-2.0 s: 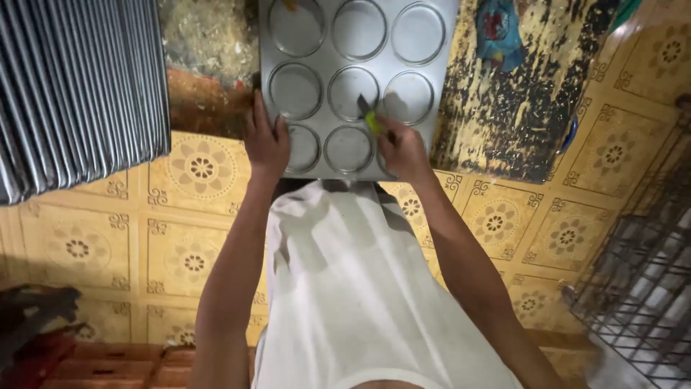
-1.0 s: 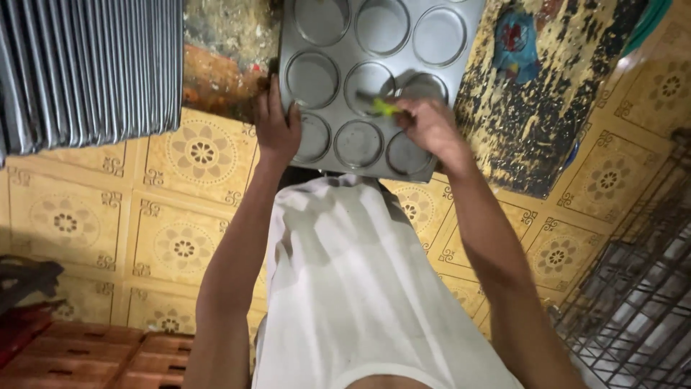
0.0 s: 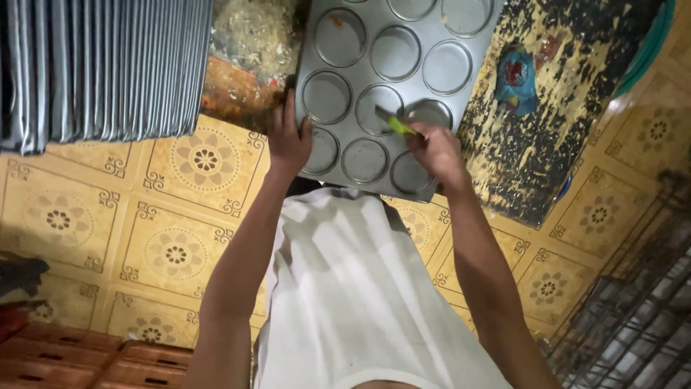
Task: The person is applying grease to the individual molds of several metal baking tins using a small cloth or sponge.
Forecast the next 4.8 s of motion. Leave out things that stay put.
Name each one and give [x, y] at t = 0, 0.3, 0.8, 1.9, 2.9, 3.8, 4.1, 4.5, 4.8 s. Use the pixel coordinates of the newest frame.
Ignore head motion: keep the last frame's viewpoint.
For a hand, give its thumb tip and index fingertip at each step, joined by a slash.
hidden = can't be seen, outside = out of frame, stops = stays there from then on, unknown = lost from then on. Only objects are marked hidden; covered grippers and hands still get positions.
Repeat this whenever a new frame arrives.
green-handled knife: [395, 123] [387, 128] [343, 169] [320, 172] [349, 171] [377, 182] [391, 177] [388, 169] [373, 182]
metal twelve-cup baking tin: [389, 80] [389, 81] [388, 87] [352, 108] [361, 88] [406, 82] [391, 109] [374, 115] [366, 106]
left hand: [309, 119]/[293, 93] [304, 120]/[290, 94] [293, 152]/[286, 131] [266, 163]/[264, 136] [286, 165]/[284, 162] [297, 151]/[297, 141] [296, 166]/[291, 143] [283, 169]/[280, 144] [281, 163]/[274, 138]
right hand: [406, 146]/[403, 140] [400, 142]/[398, 134] [354, 180]/[348, 163] [333, 183]/[322, 162] [353, 185]/[366, 194] [383, 195]/[386, 184] [404, 189]/[399, 173] [393, 186]/[399, 182] [378, 194]/[382, 185]

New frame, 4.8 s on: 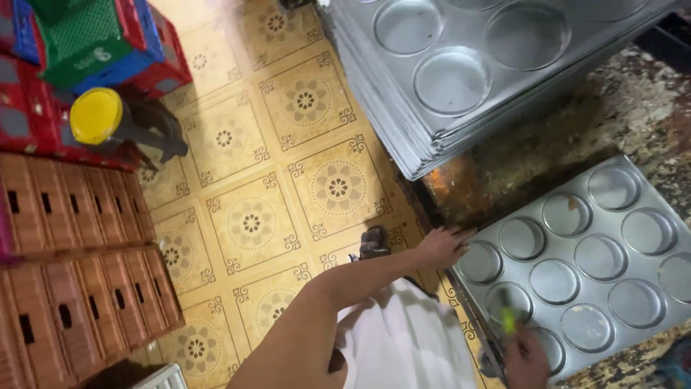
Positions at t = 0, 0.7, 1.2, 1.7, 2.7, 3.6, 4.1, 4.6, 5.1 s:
green-handled knife: [509, 319] [517, 316] [518, 321] [503, 310] [522, 354] outside outside stops
blue greasing cloth: [676, 363] [676, 363] [676, 363] [676, 363] [676, 363] [676, 363] [676, 363] [676, 363] outside
metal twelve-cup baking tin: [578, 269] [603, 295] [602, 290] [593, 266] [576, 269] [578, 264] outside outside outside
left hand: [470, 247]/[476, 228] [477, 253]/[482, 235] [477, 253]/[483, 235] [475, 240]/[485, 225] [488, 247]/[500, 233] [514, 235]/[507, 220] [616, 237]/[622, 226] outside outside
right hand: [509, 332]/[512, 328] [530, 346]/[535, 332] [529, 349]/[532, 358] [520, 336]/[525, 324] outside/[569, 381] outside outside outside [690, 366]/outside

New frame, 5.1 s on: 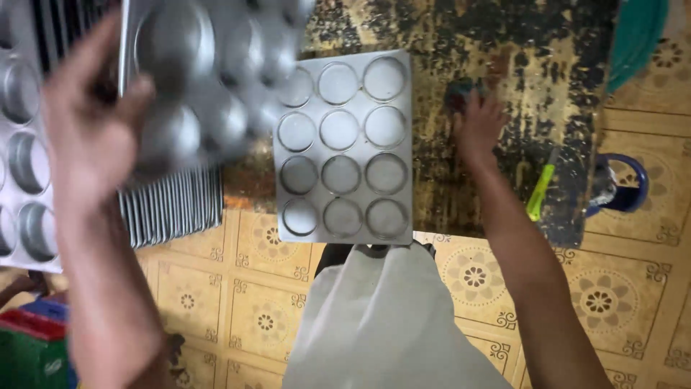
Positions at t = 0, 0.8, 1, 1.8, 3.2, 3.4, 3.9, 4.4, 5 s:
blue greasing cloth: [464, 95] [366, 129] [368, 120] [350, 80] [268, 134] [269, 135] [314, 128] [345, 123] [295, 175]
metal twelve-cup baking tin: [216, 70] [80, 181] [53, 204] stops
metal twelve-cup baking tin: [341, 150] [327, 150] [323, 150] [324, 152] [316, 153] [322, 156] stops
left hand: [148, 86]/[126, 11] [258, 181]/[248, 165] [252, 180]/[245, 163] [256, 177]/[246, 160] [242, 180]/[233, 162] [252, 182]/[245, 166] [245, 178]/[242, 161] [250, 175]/[247, 160] [252, 184]/[245, 167]
right hand: [457, 114]/[476, 91] [349, 143]/[351, 137] [354, 120]/[353, 102] [328, 89]/[334, 83] [247, 150]/[255, 149] [251, 139]/[255, 137] [293, 138]/[305, 138] [320, 130]/[328, 129] [276, 185]/[285, 178]

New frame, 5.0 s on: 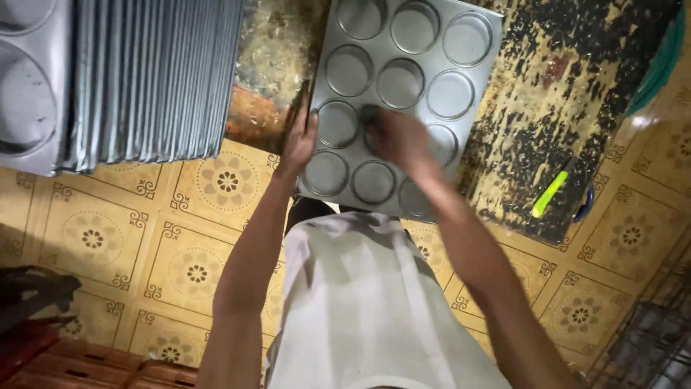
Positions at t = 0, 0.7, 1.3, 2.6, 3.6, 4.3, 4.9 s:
blue greasing cloth: [371, 121] [304, 124] [389, 122] [319, 172] [416, 181] [491, 178] [404, 162]
metal twelve-cup baking tin: [394, 107] [383, 100] [391, 102] [384, 109] [388, 99] [454, 95] outside
left hand: [314, 118]/[307, 94] [294, 138]/[283, 112] [312, 142]/[304, 118] [299, 146]/[297, 128] [303, 129]/[301, 108] [360, 118]/[352, 113] outside
right hand: [368, 128]/[374, 122] [292, 120]/[301, 123] [397, 137]/[398, 142] [327, 178]/[331, 180] [412, 192]/[422, 195] [487, 178]/[487, 174] [403, 170]/[414, 168]

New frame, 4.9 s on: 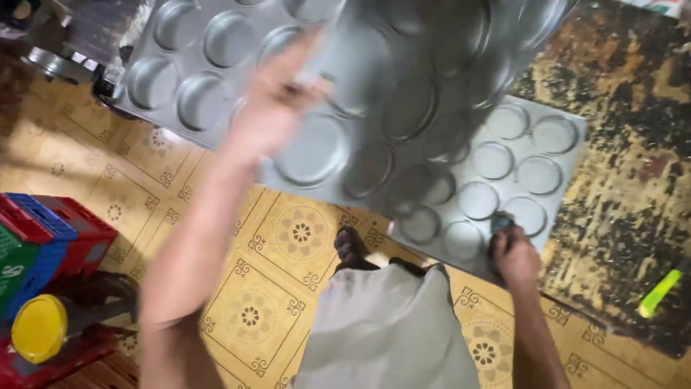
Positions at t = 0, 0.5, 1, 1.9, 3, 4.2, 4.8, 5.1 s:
blue greasing cloth: [501, 228] [484, 220] [501, 218] [471, 101] hidden hidden [489, 155] [507, 123]
metal twelve-cup baking tin: [405, 70] outside [260, 123] stops
left hand: [326, 88]/[325, 35] [135, 27]/[140, 11] unknown
right hand: [500, 235]/[509, 235] [484, 225]/[495, 228] [501, 220]/[508, 218] [468, 116]/[474, 116] [500, 93]/[505, 88] [491, 132]/[491, 138] [485, 162]/[492, 169] [510, 126]/[514, 134]

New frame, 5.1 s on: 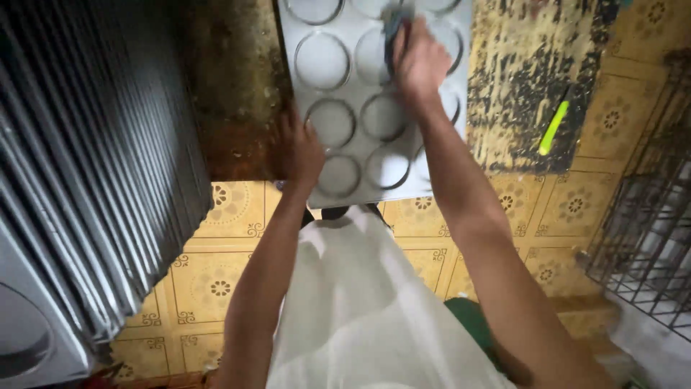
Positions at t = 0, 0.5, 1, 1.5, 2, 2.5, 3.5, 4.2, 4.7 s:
blue greasing cloth: [395, 29] [318, 107] [367, 144] [386, 144] [383, 152] [363, 204] [500, 119] [511, 121] [491, 17]
metal twelve-cup baking tin: [381, 86] [386, 101] [394, 94] [389, 106] [364, 119] [376, 114] [452, 89] [431, 26] [42, 339]
metal twelve-cup baking tin: hidden hidden hidden hidden hidden hidden hidden [606, 147] [377, 97]
left hand: [308, 124]/[295, 107] [309, 132]/[295, 107] [320, 131]/[307, 108] [311, 134]/[298, 115] [299, 139]/[282, 117] [304, 135]/[286, 104] [422, 144]/[404, 94] [565, 121]/[543, 19] [307, 134]/[291, 112]
right hand: [401, 34]/[408, 42] [326, 113]/[327, 106] [373, 158]/[374, 161] [395, 158]/[394, 164] [379, 163]/[381, 159] [357, 211]/[350, 200] [497, 123]/[501, 129] [518, 126]/[512, 129] [496, 22]/[503, 3]

